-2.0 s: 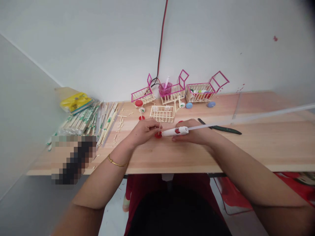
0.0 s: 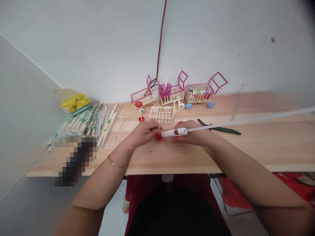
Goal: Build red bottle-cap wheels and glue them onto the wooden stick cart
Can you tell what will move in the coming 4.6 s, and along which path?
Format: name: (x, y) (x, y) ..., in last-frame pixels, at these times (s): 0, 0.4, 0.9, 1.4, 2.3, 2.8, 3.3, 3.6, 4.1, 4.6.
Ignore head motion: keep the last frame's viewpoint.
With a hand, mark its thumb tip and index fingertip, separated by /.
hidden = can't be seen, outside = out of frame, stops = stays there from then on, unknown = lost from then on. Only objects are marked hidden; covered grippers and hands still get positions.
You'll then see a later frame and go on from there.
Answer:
white hot glue gun: (176, 132) (177, 131) (179, 129) (186, 122) (190, 118) (191, 117) (192, 116) (193, 115) (197, 112) (199, 110)
red bottle cap with wooden stick axle: (159, 136) (159, 136) (159, 136) (157, 136) (157, 135) (157, 135) (154, 142) (149, 141) (154, 139) (156, 133)
left hand: (160, 129)/(161, 133) (160, 130)/(162, 134) (161, 130)/(162, 133) (159, 129)/(160, 127) (152, 120)/(152, 120) (161, 131)/(159, 127) (157, 126)/(153, 121) (156, 125)/(154, 122) (157, 125)/(155, 123) (157, 127)/(160, 127)
right hand: (173, 141)/(179, 138) (174, 140)/(180, 137) (176, 139)/(182, 135) (180, 132)/(183, 129) (181, 128)/(181, 124) (183, 126)/(183, 122) (183, 126)/(182, 122) (184, 124)/(184, 122) (186, 120)/(186, 118) (188, 118)/(188, 116)

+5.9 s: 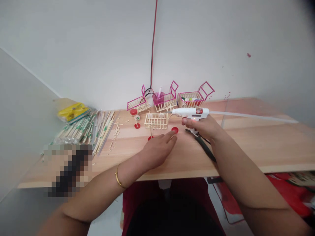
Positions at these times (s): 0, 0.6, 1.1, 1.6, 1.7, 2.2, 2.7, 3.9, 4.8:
white hot glue gun: (193, 113) (194, 113) (189, 115) (174, 119) (176, 117) (183, 115) (180, 117) (175, 118) (173, 122)
red bottle cap: (175, 130) (159, 122) (143, 113) (144, 115) (143, 113) (135, 112) (145, 115) (147, 118) (148, 119)
left hand: (168, 144)/(177, 138) (179, 139)/(179, 139) (149, 118)/(145, 105) (150, 120)/(146, 109) (149, 119)/(146, 108) (131, 108)/(147, 109) (150, 121)/(147, 109) (153, 123)/(149, 113) (154, 125)/(151, 115)
right hand: (182, 121)/(182, 119) (184, 121)/(184, 119) (178, 122)/(178, 118) (161, 125)/(166, 123) (163, 124)/(167, 122) (169, 123)/(170, 118) (165, 126)/(169, 120) (163, 126)/(168, 124) (163, 126)/(175, 127)

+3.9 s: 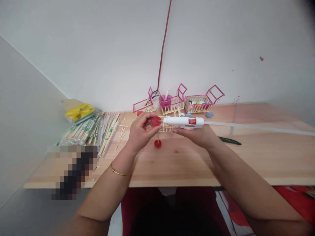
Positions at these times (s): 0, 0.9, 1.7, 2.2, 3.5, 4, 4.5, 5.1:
white hot glue gun: (185, 122) (182, 126) (193, 117) (190, 119) (191, 113) (188, 116) stops
red bottle cap with wooden stick axle: (158, 143) (158, 143) (158, 143) hidden (163, 156) (163, 156) (163, 157) (165, 147)
red bottle cap: (156, 121) (157, 122) (153, 119) (176, 135) (179, 123) (175, 127) stops
left hand: (161, 127)/(158, 116) (163, 128)/(160, 118) (159, 126)/(155, 115) (178, 143)/(178, 128) (172, 131)/(173, 135) (175, 133)/(175, 139) stops
right hand: (172, 131)/(177, 128) (171, 130)/(184, 131) (177, 125)/(181, 124) (181, 130)/(181, 127) (182, 118)/(183, 118) (178, 123)/(178, 122) (177, 126)/(179, 126) (175, 134)/(172, 120)

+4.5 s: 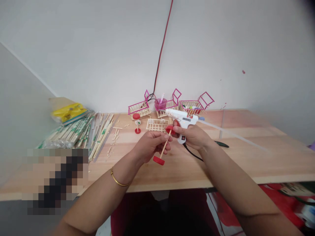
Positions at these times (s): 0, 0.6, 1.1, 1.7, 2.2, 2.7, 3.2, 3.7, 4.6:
white hot glue gun: (183, 120) (184, 122) (184, 121) (178, 122) (173, 125) (173, 124) (200, 113) (199, 112) (185, 121)
red bottle cap with wooden stick axle: (159, 159) (161, 149) (160, 144) (158, 145) (161, 145) stops
red bottle cap: (172, 132) (170, 131) (165, 130) (161, 132) (160, 132) (160, 132) stops
left hand: (170, 136)/(171, 142) (169, 137)/(169, 142) (166, 135)/(167, 136) (163, 139)/(162, 138) (159, 138)/(158, 122) (163, 136)/(164, 129) (162, 134)/(161, 127) (161, 134)/(158, 120) (161, 135)/(160, 124)
right hand: (173, 128)/(175, 129) (171, 137)/(168, 123) (170, 134)/(168, 123) (166, 134)/(166, 124) (163, 137)/(164, 125) (164, 136)/(164, 126) (184, 120)/(184, 120) (184, 119)/(186, 119) (172, 128)/(170, 120)

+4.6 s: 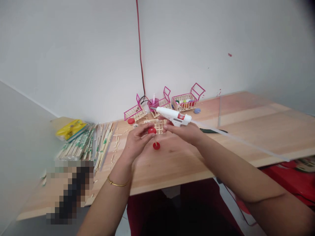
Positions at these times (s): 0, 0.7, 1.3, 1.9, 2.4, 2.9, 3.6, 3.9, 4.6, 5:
white hot glue gun: (175, 117) (173, 113) (182, 110) (179, 112) (179, 112) (179, 112) (178, 113) (178, 113) (177, 114) (176, 116)
right hand: (164, 127)/(161, 119) (163, 119)/(167, 119) (170, 113)/(173, 113) (168, 116)/(172, 117) (168, 116)/(172, 118) (168, 116)/(172, 117) (168, 116)/(172, 119) (168, 117)/(172, 119) (167, 118)/(172, 118) (166, 119)/(172, 121)

